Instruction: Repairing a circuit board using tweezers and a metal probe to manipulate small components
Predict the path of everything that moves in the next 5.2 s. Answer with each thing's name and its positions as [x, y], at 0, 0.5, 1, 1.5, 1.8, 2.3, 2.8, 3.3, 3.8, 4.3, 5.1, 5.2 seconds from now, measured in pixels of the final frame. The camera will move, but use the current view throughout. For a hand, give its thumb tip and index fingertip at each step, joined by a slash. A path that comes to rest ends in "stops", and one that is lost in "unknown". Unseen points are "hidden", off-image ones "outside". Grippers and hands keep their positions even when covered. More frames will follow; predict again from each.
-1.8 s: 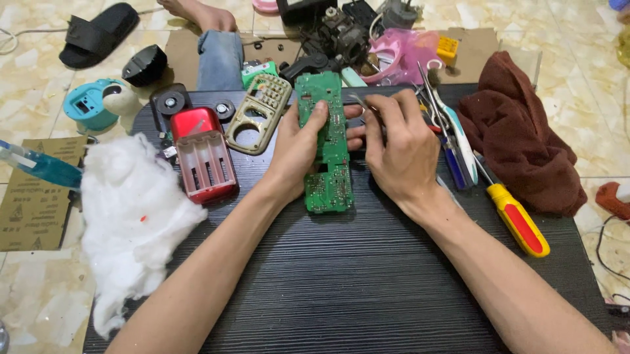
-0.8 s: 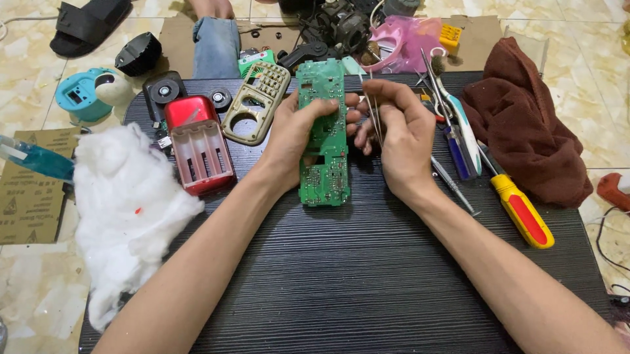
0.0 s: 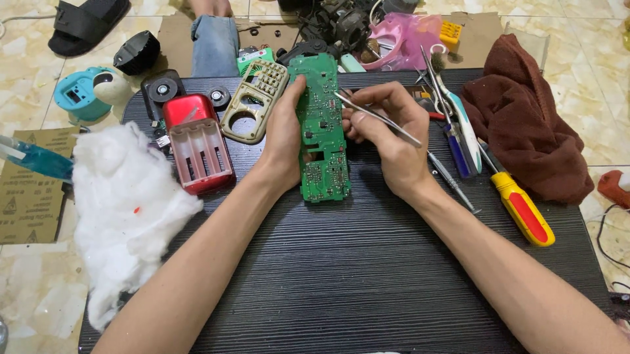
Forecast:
green circuit board: [320, 128] [319, 127] [319, 125] [319, 123] [309, 114] [308, 115] [318, 108] [320, 106] [320, 108] [319, 104] [321, 96] [330, 94]
metal tweezers: [379, 118] [381, 127] [382, 120] [393, 116] [381, 117] [371, 124] [385, 128] [384, 126] [380, 123] [376, 130] [356, 131] [373, 131]
left hand: [303, 75]/[326, 85] [300, 73]/[322, 80] [297, 70]/[318, 75] [299, 71]/[315, 77] [315, 86]/[294, 72] [299, 86]/[327, 77] [317, 82]/[326, 72] [322, 79]/[329, 81] [324, 81]/[331, 80] [316, 82]/[321, 74] [307, 80]/[311, 54] [323, 88]/[296, 51]
right hand: [352, 114]/[354, 99] [350, 115]/[348, 108] [356, 106]/[353, 99] [373, 91]/[369, 86] [365, 90]/[348, 102] [345, 128]/[340, 111] [363, 121]/[353, 107] [355, 117]/[347, 109] [350, 120]/[339, 114] [345, 117]/[331, 113] [328, 128]/[335, 110] [346, 118]/[342, 105]

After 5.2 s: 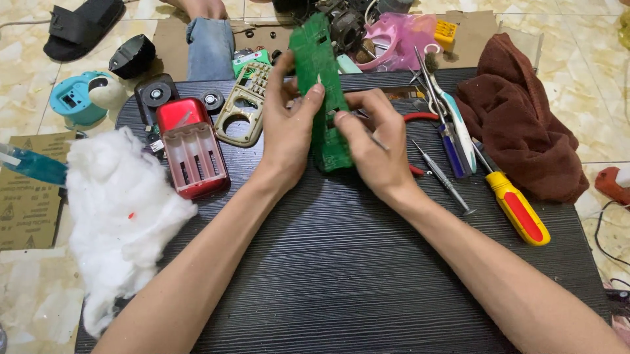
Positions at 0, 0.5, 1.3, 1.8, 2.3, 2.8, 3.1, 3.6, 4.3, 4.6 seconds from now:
green circuit board: [324, 94] [312, 107] [314, 114] [315, 116] [314, 117] [306, 113] [307, 113] [309, 115] stops
metal tweezers: [366, 131] [375, 117] [366, 120] [362, 126] [379, 115] [384, 118] [388, 119] [388, 116] [395, 123] [386, 113]
left hand: [317, 89]/[289, 52] [300, 83]/[301, 70] [285, 77]/[333, 72] [288, 81]/[335, 77] [307, 75]/[323, 82] [336, 99]/[308, 80] [336, 98]/[309, 81] [338, 105]/[313, 80] [337, 101]/[323, 83] [337, 99]/[323, 88]
right hand: [340, 118]/[335, 106] [352, 108]/[353, 87] [343, 123]/[347, 109] [342, 127]/[345, 122] [355, 109]/[363, 104] [361, 107]/[369, 103] [366, 106]/[371, 103] [379, 104]/[368, 98] [390, 106]/[376, 106] [383, 95]/[363, 89]

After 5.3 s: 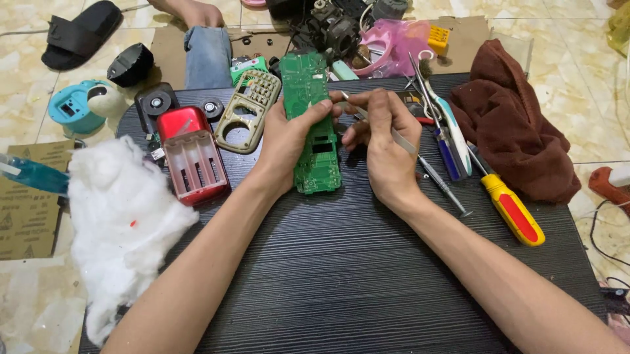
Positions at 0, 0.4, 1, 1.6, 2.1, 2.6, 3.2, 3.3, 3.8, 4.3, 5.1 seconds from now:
metal tweezers: [380, 125] [378, 127] [373, 127] [372, 127] [372, 128] [370, 131] [358, 140] [360, 137] [357, 144] [360, 137] [359, 134]
left hand: [330, 101]/[318, 97] [335, 104]/[322, 99] [336, 103]/[323, 100] [332, 102]/[322, 99] [339, 117]/[325, 102] [308, 83]/[329, 93] [281, 76]/[331, 88] [281, 76]/[331, 88] [272, 79]/[329, 86] stops
right hand: [379, 93]/[351, 102] [366, 97]/[349, 106] [354, 103]/[345, 106] [353, 104]/[344, 105] [348, 111]/[343, 106] [343, 118]/[339, 110] [327, 133]/[326, 123] [326, 134]/[326, 124] [328, 139]/[324, 130] [332, 132]/[329, 126] [329, 132]/[326, 125]

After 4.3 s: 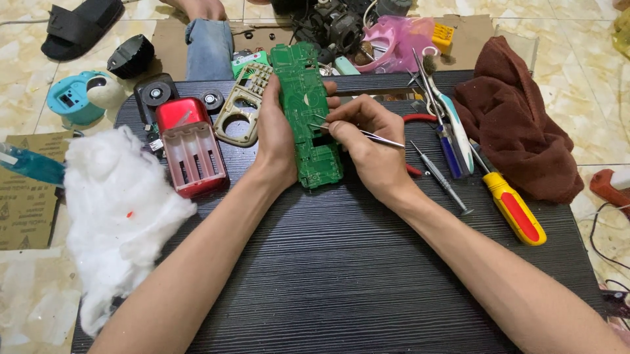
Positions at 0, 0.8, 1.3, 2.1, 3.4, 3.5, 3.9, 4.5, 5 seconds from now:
green circuit board: [308, 115] [308, 116] [310, 117] [321, 114] stops
metal tweezers: [360, 133] [359, 129] [358, 137] [374, 126] [373, 128] [373, 128] [375, 124] [376, 125] [370, 128]
left hand: [270, 72]/[329, 79] [269, 72]/[327, 79] [272, 64]/[337, 71] [289, 66]/[350, 89] stops
right hand: [331, 127]/[329, 121] [328, 127]/[325, 119] [323, 133]/[322, 121] [335, 123]/[347, 125] [335, 122]/[346, 127] [336, 121]/[346, 126] [336, 119]/[347, 124] [339, 116]/[351, 121] [333, 122]/[344, 128]

